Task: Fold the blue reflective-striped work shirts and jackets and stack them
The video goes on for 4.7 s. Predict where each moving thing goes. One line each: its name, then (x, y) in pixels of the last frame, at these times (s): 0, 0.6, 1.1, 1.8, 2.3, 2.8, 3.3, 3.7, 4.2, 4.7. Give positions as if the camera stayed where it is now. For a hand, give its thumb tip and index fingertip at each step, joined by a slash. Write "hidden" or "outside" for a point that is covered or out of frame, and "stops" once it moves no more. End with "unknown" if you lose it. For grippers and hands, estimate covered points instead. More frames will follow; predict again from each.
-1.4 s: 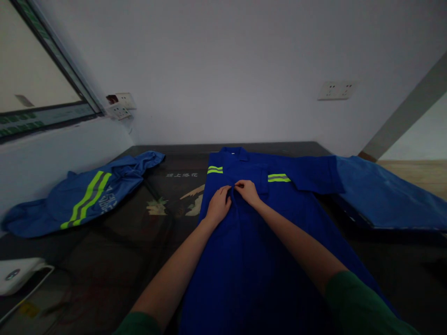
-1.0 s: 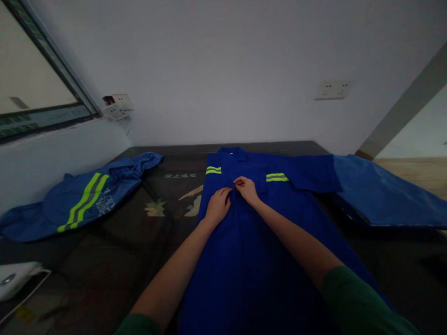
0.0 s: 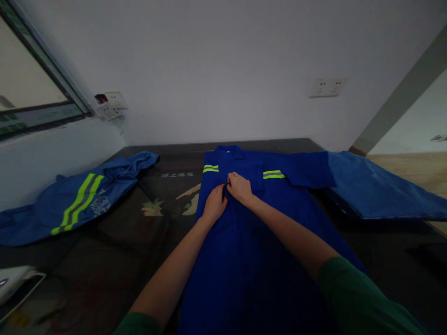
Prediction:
dark blue reflective-striped work shirt: (246, 231) (247, 231) (246, 229) (248, 229) (247, 232) (248, 215) (250, 207) (250, 210) (248, 207) (246, 206)
left hand: (224, 196)/(226, 186) (225, 196)/(228, 185) (230, 197)/(233, 185) (233, 192)/(234, 181) (234, 193)/(236, 183) (229, 165)/(228, 158) (232, 161)/(225, 153) (228, 159)/(223, 155) (215, 158)/(210, 154) (214, 157)/(214, 153)
right hand: (230, 184)/(227, 182) (233, 185)/(230, 180) (236, 185)/(231, 182) (253, 200)/(247, 197) (242, 221)/(238, 205) (259, 180)/(263, 176) (261, 187)/(255, 184) (260, 187)/(256, 185) (256, 187)/(254, 185) (255, 187)/(253, 185)

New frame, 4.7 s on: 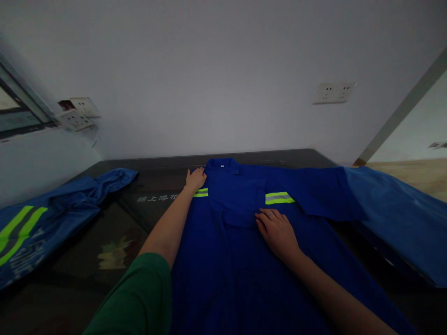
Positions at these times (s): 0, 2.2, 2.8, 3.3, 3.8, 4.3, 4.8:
dark blue reflective-striped work shirt: (246, 244) (297, 320) (247, 326) outside outside outside (237, 310)
left hand: (204, 174)/(205, 169) (287, 157)/(287, 154) (212, 202)/(210, 195) (202, 210)/(200, 198) (203, 224)/(193, 197) outside (228, 263)/(242, 254)

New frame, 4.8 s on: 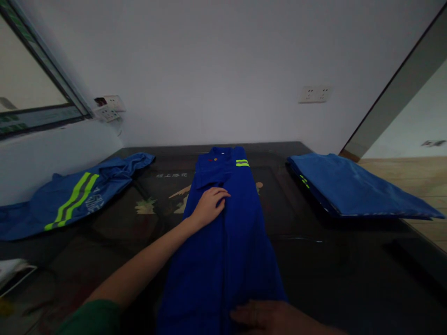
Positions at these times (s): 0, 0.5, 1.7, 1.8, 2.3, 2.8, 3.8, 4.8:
dark blue reflective-striped work shirt: (225, 223) (224, 217) (223, 217) (224, 217) (223, 217) (226, 216) (226, 206) (225, 206)
left hand: (221, 201)/(230, 198) (219, 184)/(224, 178) (220, 190)/(223, 190) (219, 191)/(222, 191) (222, 198)/(225, 190) (232, 207)/(230, 195) (236, 194)/(236, 181) (222, 178)/(220, 171)

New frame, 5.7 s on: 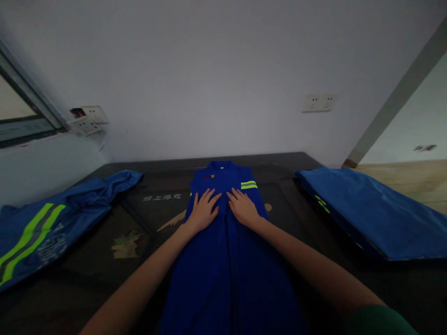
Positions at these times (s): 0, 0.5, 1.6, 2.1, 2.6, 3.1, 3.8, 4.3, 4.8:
dark blue reflective-striped work shirt: (227, 242) (228, 262) outside outside hidden (248, 306) (241, 286) (242, 292) (243, 290)
left hand: (216, 206)/(219, 195) (223, 220)/(222, 204) unknown
right hand: (229, 201)/(228, 192) (226, 209)/(225, 197) outside unknown

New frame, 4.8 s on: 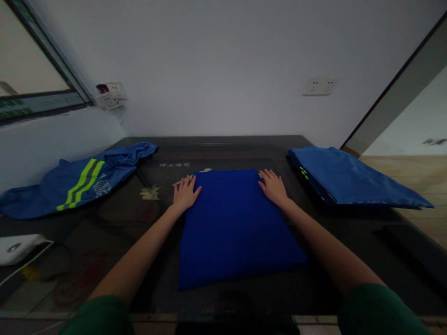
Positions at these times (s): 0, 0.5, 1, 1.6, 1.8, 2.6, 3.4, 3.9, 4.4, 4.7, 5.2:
left hand: (199, 188)/(193, 177) (232, 247)/(241, 227) (201, 249)/(201, 225) (213, 259)/(222, 240) (187, 214)/(190, 208) (195, 203)/(189, 205) (211, 206)/(211, 193) (196, 179)/(196, 182) (195, 180)/(190, 180) (193, 181)/(189, 177) (195, 174)/(194, 177)
right hand: (260, 182)/(259, 173) (247, 242)/(238, 223) (284, 237)/(277, 217) (269, 246)/(261, 228) (281, 216)/(275, 208) (270, 199)/(268, 192) (252, 209)/(251, 196) (257, 176)/(257, 176) (257, 176)/(258, 171) (258, 178)/(259, 171) (248, 176)/(249, 171)

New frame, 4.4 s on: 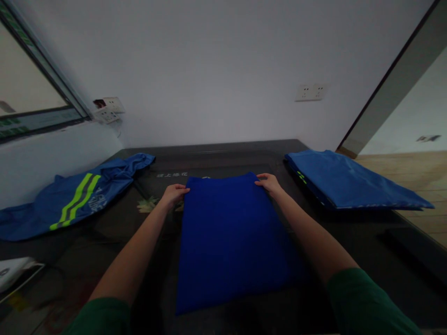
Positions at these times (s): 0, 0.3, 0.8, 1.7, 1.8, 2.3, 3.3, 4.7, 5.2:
dark blue reflective-striped work shirt: (233, 233) (233, 234) (233, 235) (232, 232) (232, 232) (232, 233) (259, 220) (354, 175) (335, 168)
left hand: (192, 190)/(188, 190) (191, 191)/(187, 187) (192, 184)/(191, 187) (205, 186)/(206, 178) (211, 191)/(213, 183) (192, 190)/(191, 183) (204, 193)/(202, 182) (294, 165)/(298, 162) (179, 174)/(182, 168)
right hand: (254, 183)/(255, 177) (256, 185)/(256, 178) (246, 184)/(247, 178) (241, 186)/(242, 178) (240, 189)/(240, 180) (255, 188)/(254, 178) (299, 228)/(291, 201) (411, 188)/(406, 187) (352, 226)/(344, 213)

